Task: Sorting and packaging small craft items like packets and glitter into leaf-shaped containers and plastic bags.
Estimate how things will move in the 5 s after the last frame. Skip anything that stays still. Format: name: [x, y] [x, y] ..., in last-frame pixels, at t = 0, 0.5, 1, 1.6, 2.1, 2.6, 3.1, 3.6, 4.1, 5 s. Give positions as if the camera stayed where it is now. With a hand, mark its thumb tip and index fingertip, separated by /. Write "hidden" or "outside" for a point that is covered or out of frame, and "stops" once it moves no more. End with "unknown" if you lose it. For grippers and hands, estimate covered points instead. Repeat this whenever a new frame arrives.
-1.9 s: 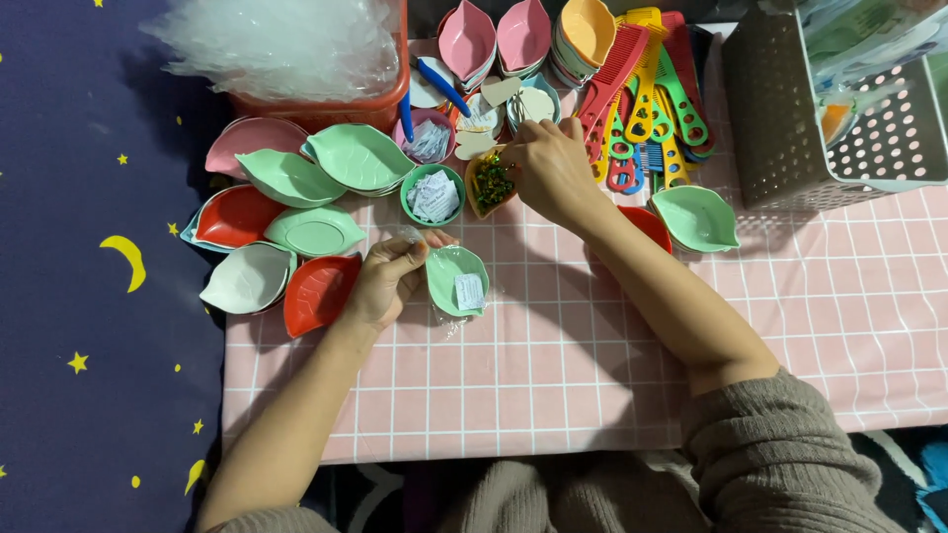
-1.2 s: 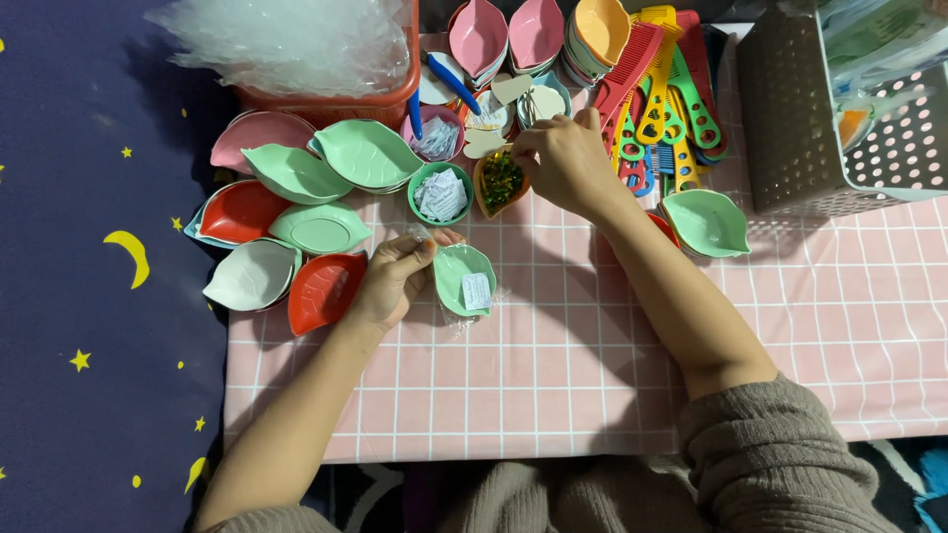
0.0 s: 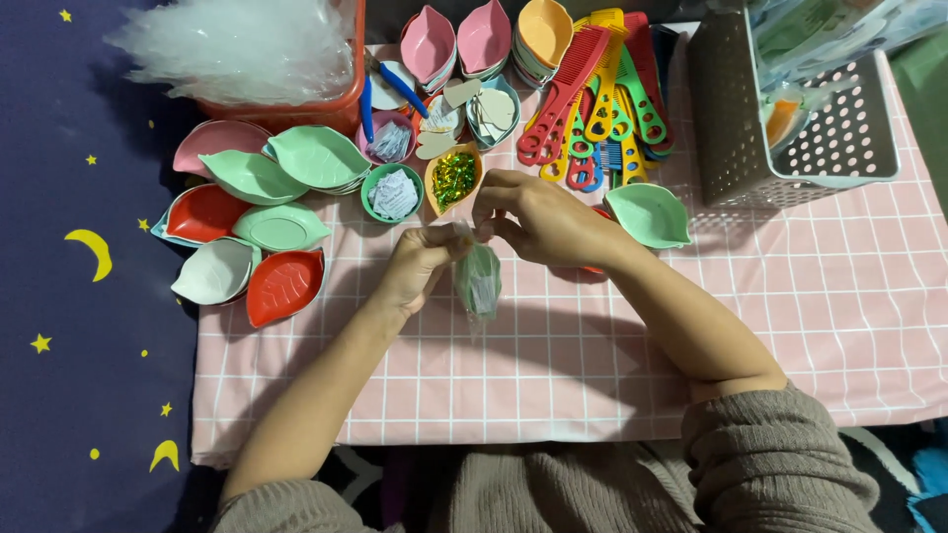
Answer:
green leaf dish in clear bag: [477, 278] [490, 267] [490, 258] [490, 265] [496, 279] [493, 285] [483, 291] [476, 304] [469, 266] [472, 288]
gold twist tie: [468, 235] [494, 234] [480, 231] [465, 227] [466, 232] [466, 244] [471, 253] [470, 260] [471, 233] [469, 238]
left hand: [476, 246]/[475, 229] [491, 238]/[491, 231] [466, 221]/[468, 222] [467, 228]/[467, 229] [470, 233]/[469, 226] [468, 238]/[449, 235] [479, 251]/[463, 243] [483, 271]/[457, 236] [473, 236]/[465, 237] [466, 233]/[465, 239]
right hand: [482, 230]/[485, 224] [504, 229]/[511, 233] [492, 226]/[494, 225] [481, 221]/[481, 226] [487, 221]/[475, 236] [477, 236]/[479, 244] [471, 253]/[472, 227] [471, 273]/[467, 256] [474, 237]/[477, 232] [476, 242]/[475, 244]

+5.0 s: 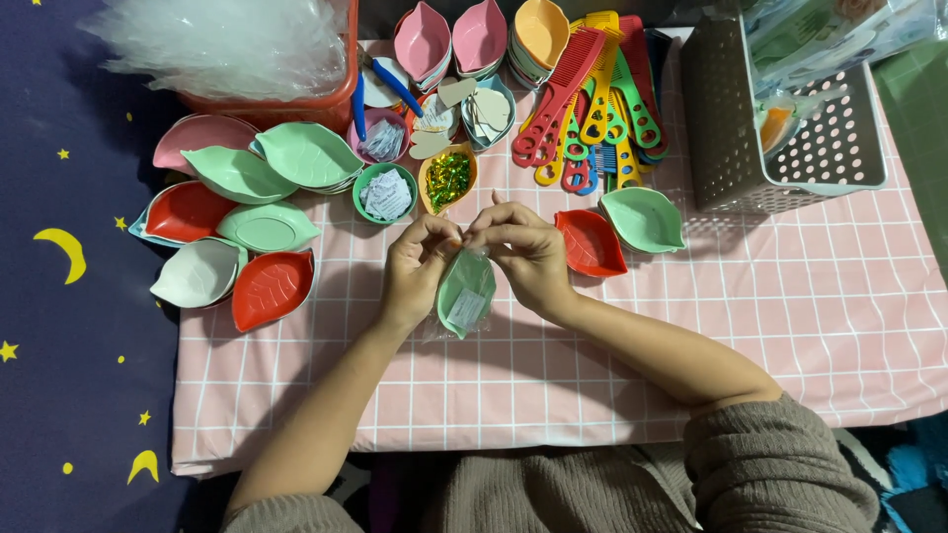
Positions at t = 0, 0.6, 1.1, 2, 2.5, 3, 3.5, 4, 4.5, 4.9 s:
green leaf dish in clear bag: [465, 290] [476, 299] [478, 302] [478, 276] [469, 274] [467, 280] [493, 237] [907, 76] [866, 118] [814, 119]
left hand: [458, 235]/[458, 241] [460, 245]/[464, 247] [460, 248]/[458, 234] [475, 259]/[471, 234] [463, 243]/[464, 225] [459, 238]/[470, 225] [467, 239]/[468, 205] [486, 256]/[494, 235] stops
right hand: [469, 244]/[468, 246] [472, 249]/[467, 262] [473, 249]/[463, 261] [472, 237]/[476, 239] [470, 228]/[465, 211] [471, 224]/[467, 205] [497, 194]/[496, 186] outside outside/[946, 73] [866, 81]/[857, 87]

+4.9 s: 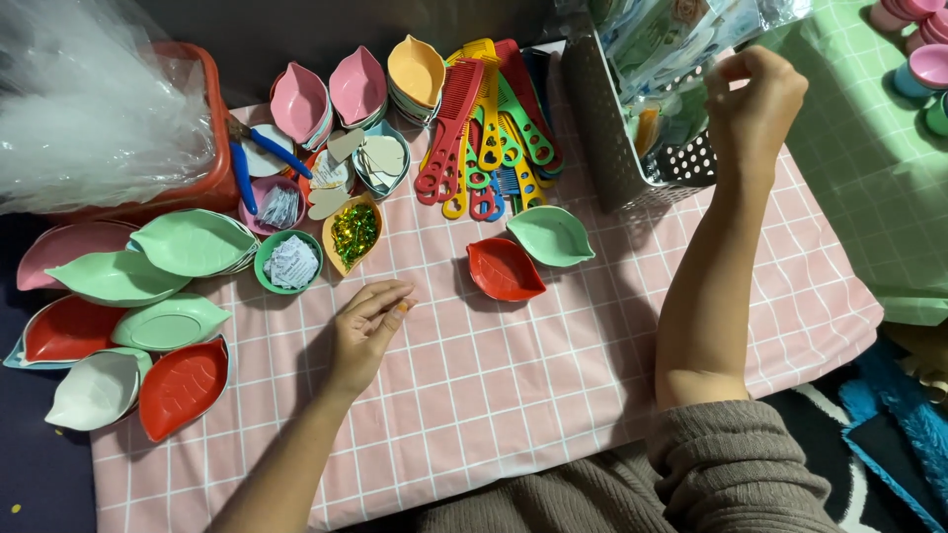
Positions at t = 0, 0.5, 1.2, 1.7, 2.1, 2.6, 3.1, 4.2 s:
green leaf dish in clear bag: [684, 116] [676, 115] [682, 91] [679, 86] [676, 114] stops
left hand: [404, 307]/[411, 288] [405, 306]/[411, 288] [406, 302]/[412, 287] [409, 309]/[414, 288] [411, 313]/[416, 293] [138, 246]/[117, 240] [80, 182]/[82, 189] [321, 288]/[303, 249]
right hand: [720, 75]/[712, 82] [717, 96]/[710, 51] [642, 140]/[642, 137] [645, 137]/[640, 139] [570, 161]/[563, 163] [561, 217]/[547, 199] [557, 235]/[547, 201] [534, 217]/[522, 202]

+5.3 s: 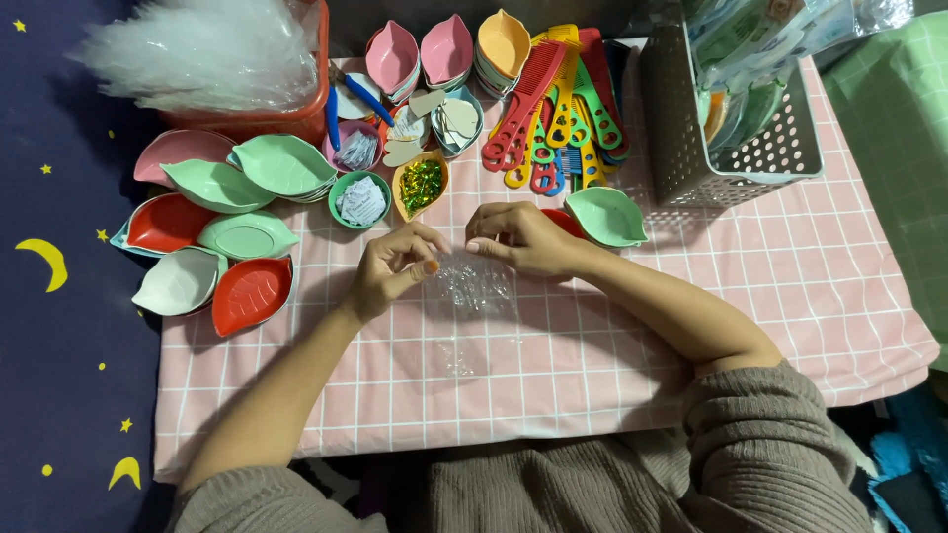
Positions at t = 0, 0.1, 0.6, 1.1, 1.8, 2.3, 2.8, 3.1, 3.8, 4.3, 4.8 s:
clear plastic bag: [471, 311] [479, 310] [473, 302] [477, 300] [482, 305] [446, 300] [449, 309] [402, 342] [402, 321] stops
red leaf dish: [563, 224] [563, 224] [563, 224] [547, 239] [457, 214] [454, 234] [450, 253] [422, 278] [408, 265] stops
left hand: [442, 261]/[432, 273] [448, 267]/[437, 276] [442, 256]/[439, 264] [445, 258]/[443, 266] [447, 265]/[444, 269] [433, 244]/[424, 244] [437, 250]/[436, 223] [406, 272]/[410, 249] [392, 259]/[394, 233] stops
right hand: [462, 244]/[486, 254] [466, 243]/[486, 253] [545, 221]/[532, 192] [545, 211]/[527, 195] [469, 180]/[462, 170] [464, 203]/[459, 190] [456, 224]/[452, 212] [439, 209]/[433, 202] [375, 196]/[366, 187] [374, 202]/[366, 190] [371, 179]/[368, 176]

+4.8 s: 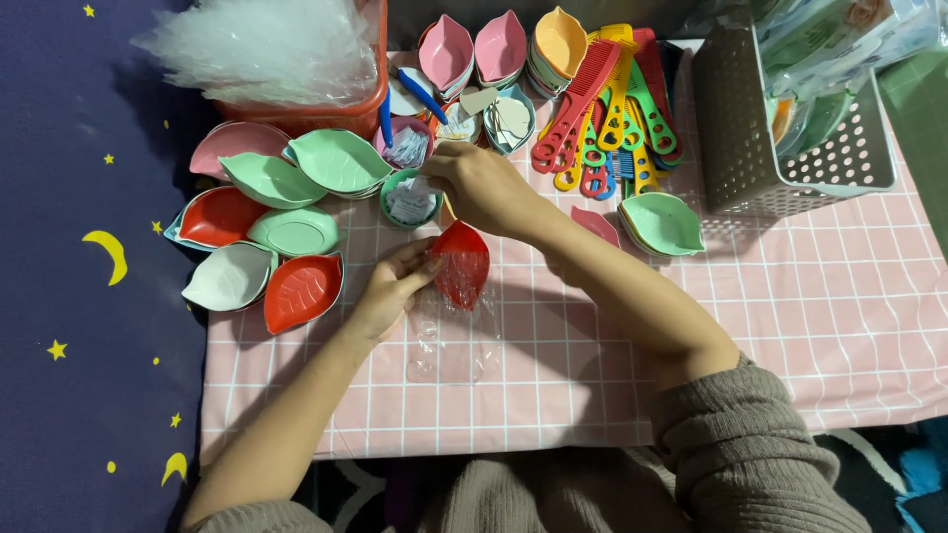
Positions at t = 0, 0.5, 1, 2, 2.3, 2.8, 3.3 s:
clear plastic bag: [452, 326] [456, 324] [455, 321] [443, 297] [437, 299] [447, 280] [442, 281]
red leaf dish: [461, 265] [460, 273] [459, 266] [443, 299] [437, 307] [448, 286] [447, 287]
small white paper label: [424, 188] [456, 244] [456, 260] [441, 291] [434, 301] [447, 282] [444, 285]
left hand: [441, 261]/[441, 238] [443, 262]/[439, 230] [443, 263]/[441, 232] [417, 249]/[408, 244] [413, 244]/[403, 232] [427, 263]/[440, 249] [435, 257]/[446, 251]
right hand: [431, 183]/[427, 181] [455, 237]/[449, 236] [455, 214]/[444, 200] [437, 260]/[436, 251] [433, 260]/[433, 251] [449, 234]/[449, 228] [443, 229]/[451, 209]

